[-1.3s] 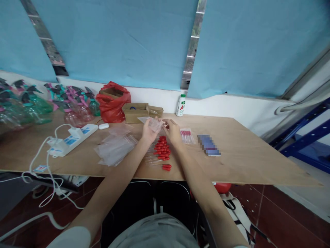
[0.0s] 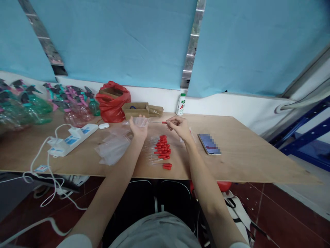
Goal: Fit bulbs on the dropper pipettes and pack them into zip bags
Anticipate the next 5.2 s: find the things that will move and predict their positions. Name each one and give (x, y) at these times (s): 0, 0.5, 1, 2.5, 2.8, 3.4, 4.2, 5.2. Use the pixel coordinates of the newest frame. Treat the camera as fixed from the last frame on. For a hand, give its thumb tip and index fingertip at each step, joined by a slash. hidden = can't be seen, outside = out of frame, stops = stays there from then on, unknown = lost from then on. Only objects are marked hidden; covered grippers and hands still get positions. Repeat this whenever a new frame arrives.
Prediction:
clear zip bag: (138, 123) (149, 124) (148, 124) (141, 123) (146, 125) (149, 125) (143, 124) (145, 126)
dropper pipette with red bulb: (161, 122) (156, 125) (150, 127) hidden hidden hidden hidden hidden
dropper pipette with red bulb: hidden hidden hidden hidden hidden hidden (159, 137) (153, 128)
left hand: (130, 116)/(137, 116) (143, 116)/(150, 116) (143, 116)/(149, 118) (132, 117)/(138, 117) (140, 117)/(144, 118) (147, 117)/(152, 115) (137, 117)/(143, 117) (142, 118)/(145, 118)
right hand: (167, 122)/(167, 123) (158, 126)/(161, 125) (159, 126)/(158, 128) (164, 124)/(164, 124) (157, 128)/(159, 127) (158, 128)/(157, 130) (161, 134)/(167, 139) (158, 129)/(157, 129)

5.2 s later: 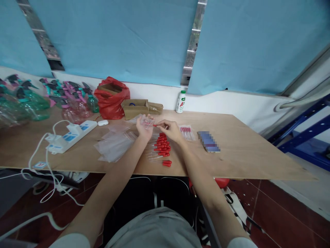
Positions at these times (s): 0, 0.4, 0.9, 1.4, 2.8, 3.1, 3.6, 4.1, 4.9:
clear zip bag: (144, 123) (149, 119) (145, 123) (143, 120) (149, 122) (143, 123) (141, 123) (143, 123) (152, 122)
dropper pipette with red bulb: hidden hidden (158, 135) (158, 136) (152, 125) hidden hidden hidden hidden
dropper pipette with red bulb: hidden hidden hidden hidden hidden (158, 135) (158, 132) (155, 124) (155, 126)
left hand: (141, 115)/(144, 115) (149, 114)/(152, 113) (144, 115)/(146, 115) (143, 113)/(142, 114) (147, 116)/(151, 115) (140, 118)/(142, 118) (137, 117)/(140, 117) (139, 117)/(143, 116) (152, 119)/(158, 115)
right hand: (158, 127)/(157, 126) (157, 128)/(156, 128) (159, 132)/(160, 134) (160, 135)/(161, 136) (160, 128)/(153, 126) (159, 132)/(162, 133) (161, 130)/(163, 131) (159, 124)/(161, 125) (156, 127)/(158, 123)

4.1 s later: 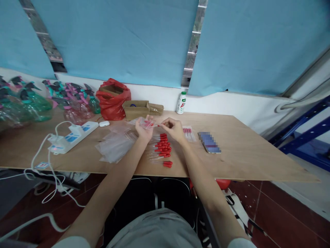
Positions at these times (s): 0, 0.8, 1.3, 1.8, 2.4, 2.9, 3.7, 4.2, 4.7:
clear zip bag: (144, 124) (153, 123) (158, 121) (167, 123) (161, 121) (161, 120) (160, 122) (160, 122) (163, 124)
left hand: (140, 118)/(144, 117) (153, 120)/(159, 116) (147, 112)/(160, 115) (165, 122)/(167, 119) (165, 122)/(162, 118) (168, 124)/(165, 120) (165, 124)/(164, 120) (165, 124)/(163, 118) (160, 116)/(160, 116)
right hand: (160, 125)/(162, 126) (157, 128)/(159, 124) (164, 120)/(162, 120) (172, 114)/(172, 113) (165, 120)/(166, 117) (166, 119)/(167, 116) (165, 123)/(165, 120) (164, 123)/(164, 120) (167, 117)/(168, 119)

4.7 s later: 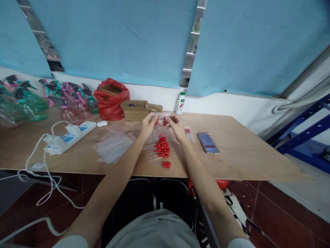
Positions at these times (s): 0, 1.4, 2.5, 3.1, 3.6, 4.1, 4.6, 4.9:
right hand: (166, 117)/(167, 119) (159, 115)/(162, 117) (159, 117)/(160, 118) stops

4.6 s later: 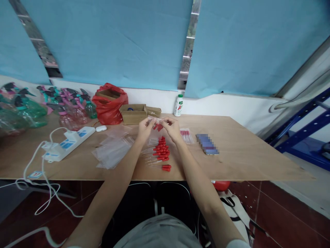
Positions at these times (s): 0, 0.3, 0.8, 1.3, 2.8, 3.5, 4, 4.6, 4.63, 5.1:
clear zip bag: (157, 128) (157, 128) (156, 127) (157, 128) (158, 129) (159, 129) (159, 128) (157, 124) (157, 124) (170, 125)
right hand: (160, 120)/(160, 123) (160, 120)/(160, 122) (161, 121)/(162, 123) (161, 122)/(161, 123) (161, 123)/(161, 125) (162, 121)/(162, 123) (162, 121)/(162, 123) (158, 125)/(160, 123) (159, 124)/(160, 123) (171, 121)/(173, 118)

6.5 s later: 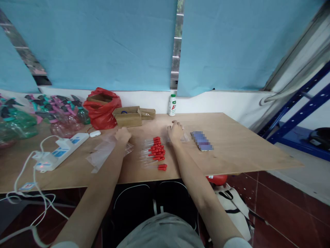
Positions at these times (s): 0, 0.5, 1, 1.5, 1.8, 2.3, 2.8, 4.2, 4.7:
clear zip bag: (118, 143) (152, 127) (155, 125) (152, 119) (157, 124) (157, 124) (155, 128) (153, 125) (157, 125)
left hand: (135, 128)/(130, 130) (146, 121)/(147, 118) (154, 128)/(156, 127) (155, 129)/(152, 127) (153, 129)/(153, 129) (152, 131)/(150, 131) (151, 129)/(150, 130) (144, 122)/(144, 122) (153, 126)/(149, 125)
right hand: (171, 126)/(172, 122) (163, 121)/(161, 124) (160, 121)/(161, 122) (155, 129)/(154, 129) (155, 129)/(155, 129) (160, 128)/(160, 128) (153, 132)/(155, 126) (154, 130)/(161, 115) (158, 126)/(159, 115)

